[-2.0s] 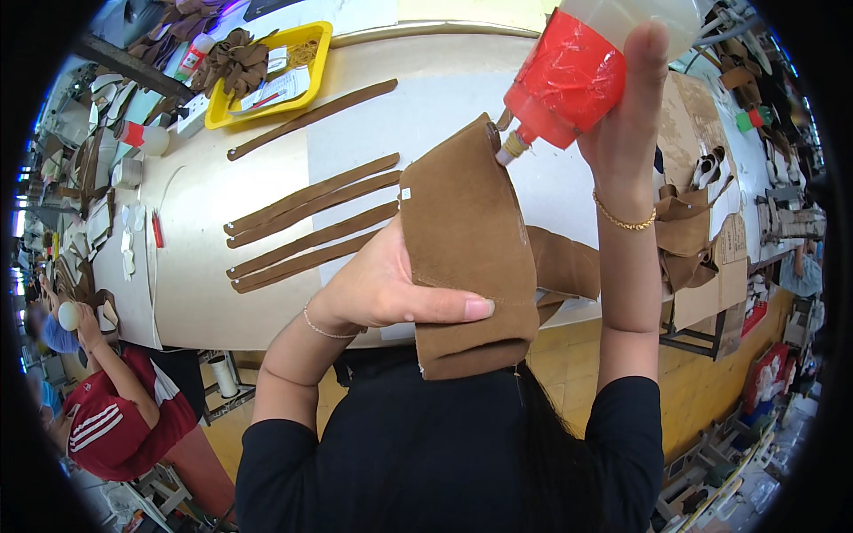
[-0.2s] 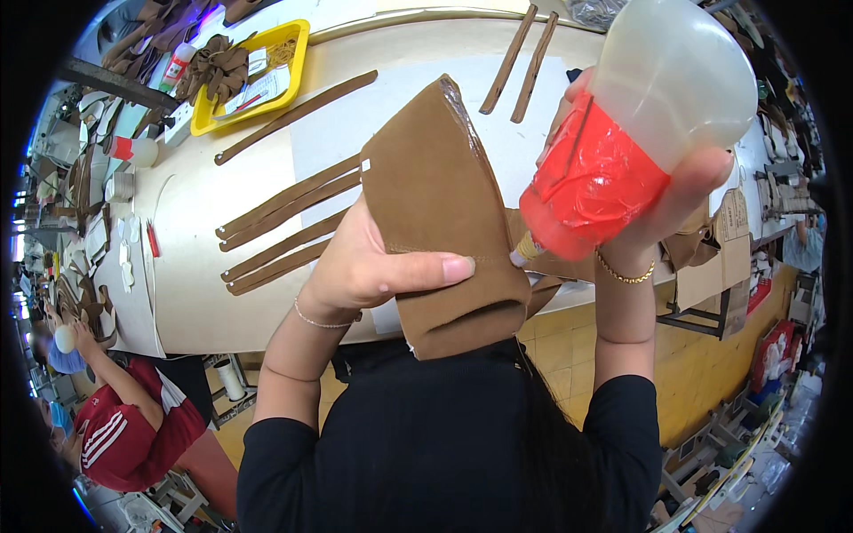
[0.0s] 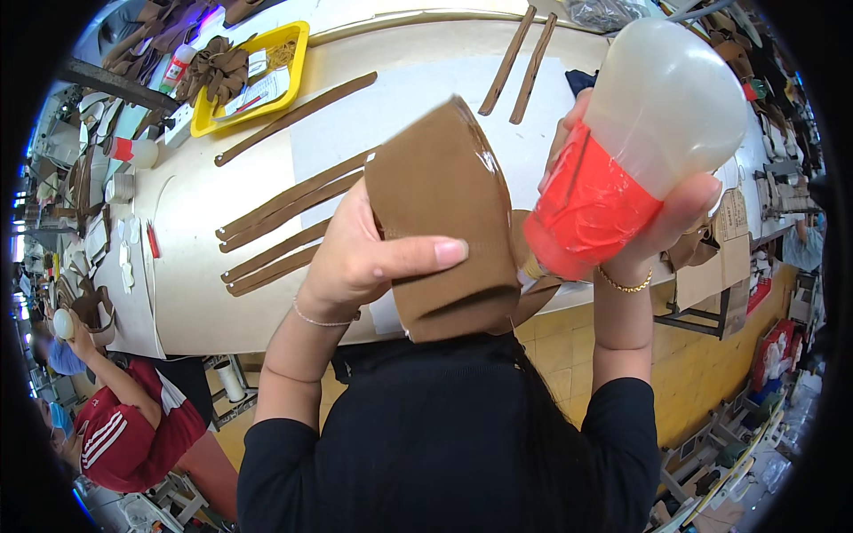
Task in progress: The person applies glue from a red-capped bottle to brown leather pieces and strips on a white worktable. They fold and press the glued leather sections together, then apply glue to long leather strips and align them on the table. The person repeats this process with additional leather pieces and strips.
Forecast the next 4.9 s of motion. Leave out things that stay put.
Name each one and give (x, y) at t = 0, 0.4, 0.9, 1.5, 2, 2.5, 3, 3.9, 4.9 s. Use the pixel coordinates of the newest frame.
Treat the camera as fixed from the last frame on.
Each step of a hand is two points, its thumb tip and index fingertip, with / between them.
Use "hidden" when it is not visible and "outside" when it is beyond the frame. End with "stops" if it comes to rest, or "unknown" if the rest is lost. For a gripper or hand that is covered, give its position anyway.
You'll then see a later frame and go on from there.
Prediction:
red-capped glue bottle: (629, 157) (633, 88) (554, 13) (578, 53) (597, 75) (554, 92) (617, 73) (610, 44) (568, 25)
brown leather shoe upper: (443, 220) (442, 176) (435, 204) (442, 213) (450, 229) (459, 239) (440, 216) (401, 189) (416, 197)
left hand: (457, 240)/(460, 172) (447, 189)/(452, 149) (447, 241)/(459, 174) (440, 225)/(461, 187) (419, 186)/(448, 190) (442, 183)/(478, 185) (419, 143)/(450, 156) (437, 228)/(428, 167) (455, 253)/(417, 162)
right hand: (691, 177)/(607, 88) (706, 76)/(603, 40) outside (648, 26)/outside (652, 89)/(593, 2) (520, 263)/(466, 72) (702, 87)/(600, 14) (689, 33)/outside (649, 26)/outside

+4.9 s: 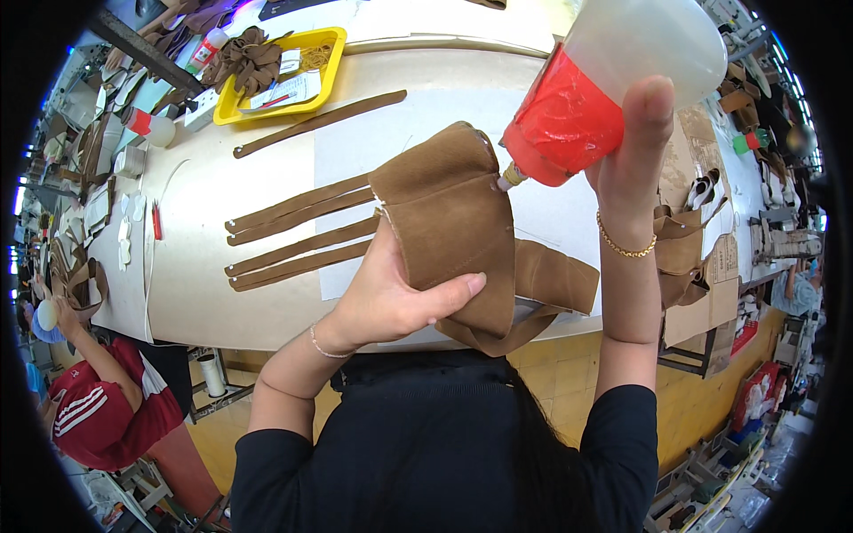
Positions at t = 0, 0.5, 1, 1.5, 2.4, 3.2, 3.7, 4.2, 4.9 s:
red-capped glue bottle: (606, 88) (617, 97) (623, 153) (632, 198) (686, 32) (696, 130) (580, 129) (544, 49) (549, 21)
brown leather shoe upper: (448, 224) (445, 222) (438, 217) (438, 206) (492, 173) (481, 159) (393, 66) (323, 99) (441, 46)
left hand: (479, 280)/(451, 191) (480, 276)/(453, 189) (477, 264)/(457, 185) (439, 194)/(449, 166) (527, 250)/(500, 115) (522, 208)/(490, 103) outside outside (377, 50)/(369, 43)
right hand: (678, 104)/(608, 29) (694, 128)/(619, 38) (719, 219)/(630, 82) (707, 214)/(594, 151) unknown

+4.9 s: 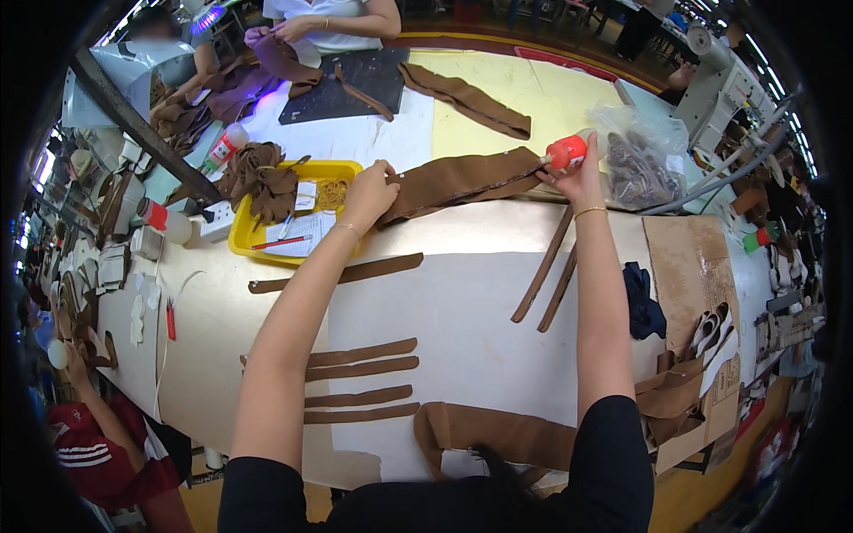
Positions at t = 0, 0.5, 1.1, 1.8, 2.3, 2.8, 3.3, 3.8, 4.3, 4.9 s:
red-capped glue bottle: (570, 151) (597, 151) (659, 188) (548, 393) (586, 406) (623, 386) (671, 385) (657, 414) (650, 408) (676, 379)
brown leather shoe upper: (496, 434) (496, 434) (496, 434) (496, 434) (506, 431) (508, 431) (494, 442) (488, 439) (482, 437) (477, 402)
left hand: (395, 187)/(387, 177) (384, 190)/(389, 179) (459, 340)/(475, 319) (455, 457)/(467, 456) (477, 429)/(499, 431) (504, 463)/(514, 408) (503, 498)/(501, 421) (501, 500)/(504, 426) (500, 490)/(496, 411) (499, 450)/(493, 396)
right hand: (596, 133)/(563, 143) (616, 130)/(583, 140) (678, 179)/(634, 172) (555, 361)/(531, 385) (611, 366)/(562, 406) (667, 361)/(602, 379) (705, 435)/(694, 305) (669, 460)/(654, 353) (653, 470)/(658, 337) (733, 406)/(679, 317)

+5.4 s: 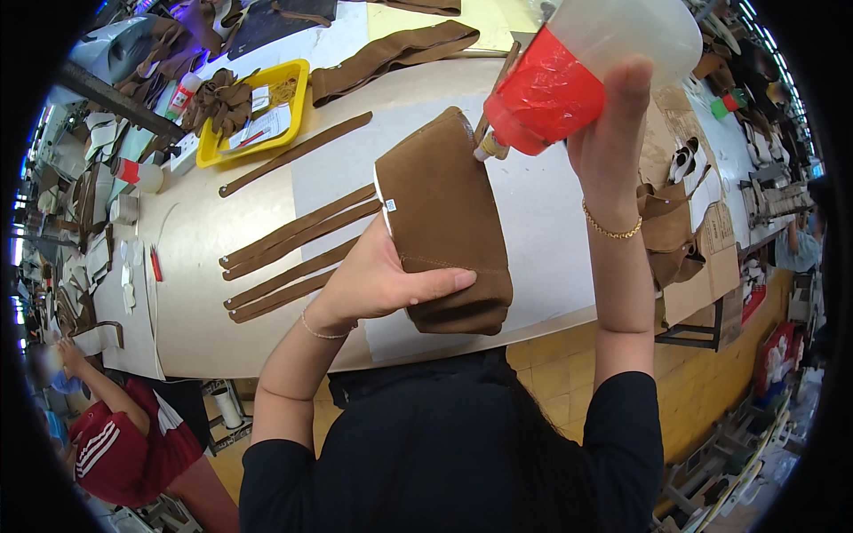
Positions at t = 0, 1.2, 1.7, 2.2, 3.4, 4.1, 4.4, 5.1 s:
red-capped glue bottle: (584, 64) (597, 170) (644, 141) (575, 102) (621, 127) (638, 80) (600, 66) (601, 101)
brown leather shoe upper: (443, 220) (433, 214) (442, 204) (434, 215) (444, 204) (420, 173) (431, 194) (416, 200)
left hand: (472, 279)/(464, 205) (460, 244)/(451, 191) (453, 226)/(452, 183) (459, 254)/(463, 193) (375, 163)/(432, 154) (458, 254)/(415, 161) (444, 273)/(412, 168) (426, 272)/(392, 165)
right hand: (643, 68)/(570, 12) (649, 202)/(590, 109) (710, 143)/(616, 102) (595, 121)/(556, 46) (675, 107)/(584, 103) (715, 87)/(624, 33) (700, 62)/outside (626, 104)/(591, 28)

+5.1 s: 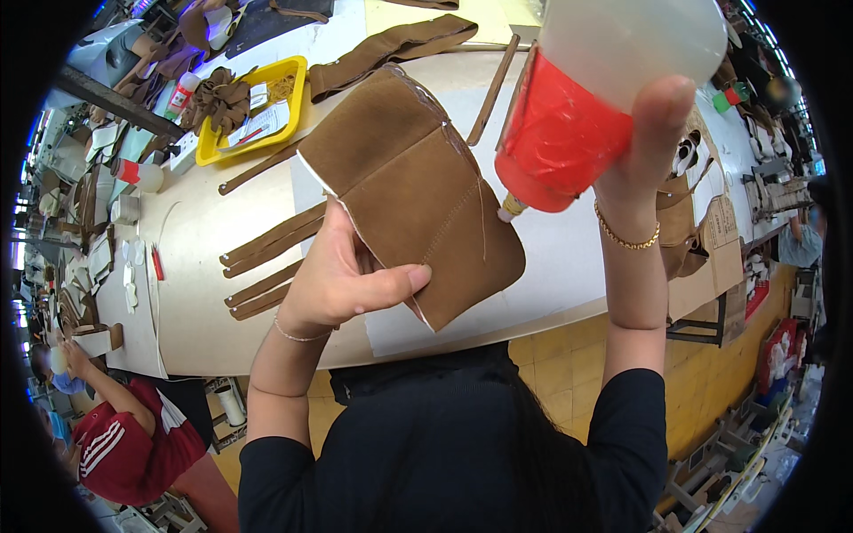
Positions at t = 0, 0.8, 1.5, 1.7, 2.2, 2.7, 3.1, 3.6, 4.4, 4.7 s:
red-capped glue bottle: (600, 91) (659, 118) (638, 23) (623, 7) (630, 19) (623, 74) (621, 121) (627, 135) (540, 71) outside
brown leather shoe upper: (413, 193) (427, 199) (434, 194) (434, 202) (435, 205) (426, 199) (431, 196) (403, 162) (315, 105) (369, 10)
left hand: (424, 267)/(389, 159) (363, 180)/(411, 161) (473, 294)/(456, 184) (470, 304)/(456, 190) (469, 306)/(448, 180) (467, 297)/(452, 185) (471, 292)/(451, 172) (410, 174)/(404, 116) (176, 95)/(231, 49) (269, 39)/(270, 33)
right hand: (625, 93)/(589, 18) (723, 108)/(620, 86) (757, 67)/outside unknown

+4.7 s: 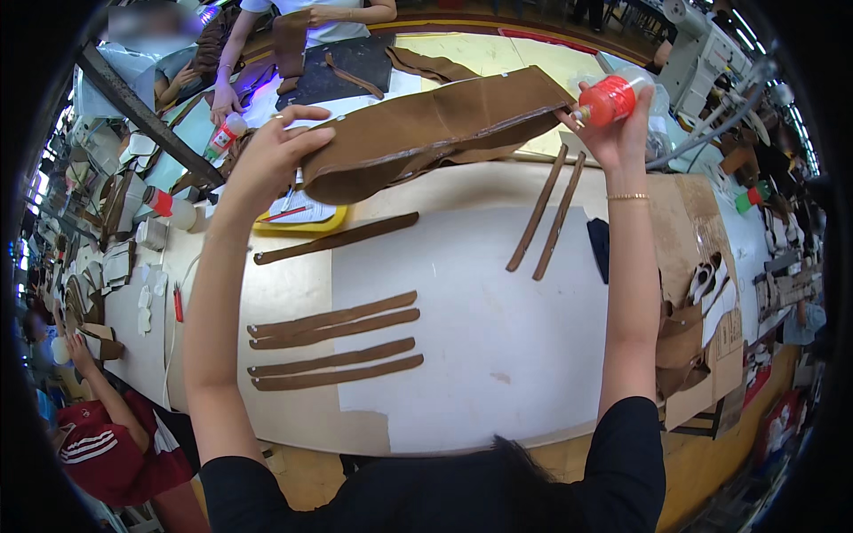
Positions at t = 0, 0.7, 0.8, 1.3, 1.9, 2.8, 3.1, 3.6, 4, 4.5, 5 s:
red-capped glue bottle: (613, 99) (532, 95) (530, 95) (575, 110) (621, 267) (605, 287) (606, 280) (607, 282) (601, 288) (575, 283) (514, 354)
long brown leather strip: (336, 240) (336, 240) (336, 240) (336, 240) (336, 240) (336, 240) (336, 240) (336, 240) (335, 241) (342, 258) (448, 340)
left hand: (326, 134)/(327, 120) (371, 138)/(368, 131) (368, 140)/(366, 132) (361, 130)/(358, 119) (258, 310)/(256, 294) (222, 313)/(229, 313) (226, 319)/(233, 319) (266, 254)/(254, 252) (273, 254)/(266, 257) (324, 254)/(327, 227) (449, 292)/(430, 265)
right hand: (649, 89)/(598, 80) (550, 74)/(525, 89) (551, 76)/(525, 91) (600, 95)/(564, 103) (661, 250)/(608, 242) (633, 279)/(596, 272) (638, 275)/(597, 262) (638, 277)/(598, 266) (634, 280)/(596, 273) (622, 278)/(556, 258) (570, 323)/(482, 356)

